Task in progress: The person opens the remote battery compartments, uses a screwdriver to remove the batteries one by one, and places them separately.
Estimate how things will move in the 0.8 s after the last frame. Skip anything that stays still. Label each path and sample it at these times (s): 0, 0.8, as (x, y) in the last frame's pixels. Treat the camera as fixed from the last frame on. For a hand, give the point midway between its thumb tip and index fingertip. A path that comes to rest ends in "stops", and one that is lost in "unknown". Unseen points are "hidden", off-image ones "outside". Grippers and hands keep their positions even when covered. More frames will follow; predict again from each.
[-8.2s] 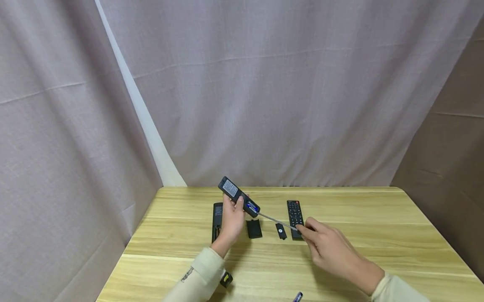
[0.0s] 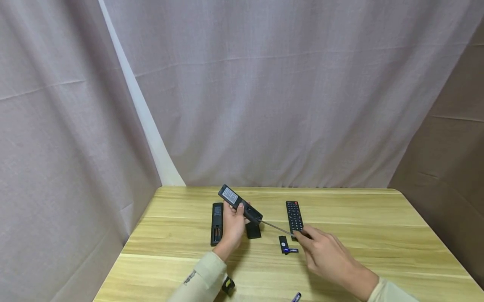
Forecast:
screwdriver with black and yellow handle: (295, 236) (303, 227)
right hand: (306, 236) (317, 229)

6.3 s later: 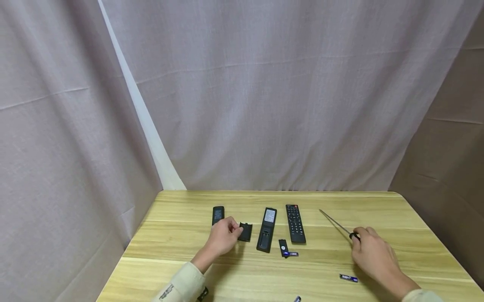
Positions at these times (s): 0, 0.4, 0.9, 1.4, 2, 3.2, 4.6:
screwdriver with black and yellow handle: (349, 233) (343, 236) (342, 238) (354, 233) (366, 229) stops
left hand: (249, 230) (252, 230) (251, 229) (244, 228) (240, 228) (239, 226) (272, 230)
right hand: (360, 231) (354, 240) (354, 243) (365, 239) (376, 233) (341, 229) (342, 233)

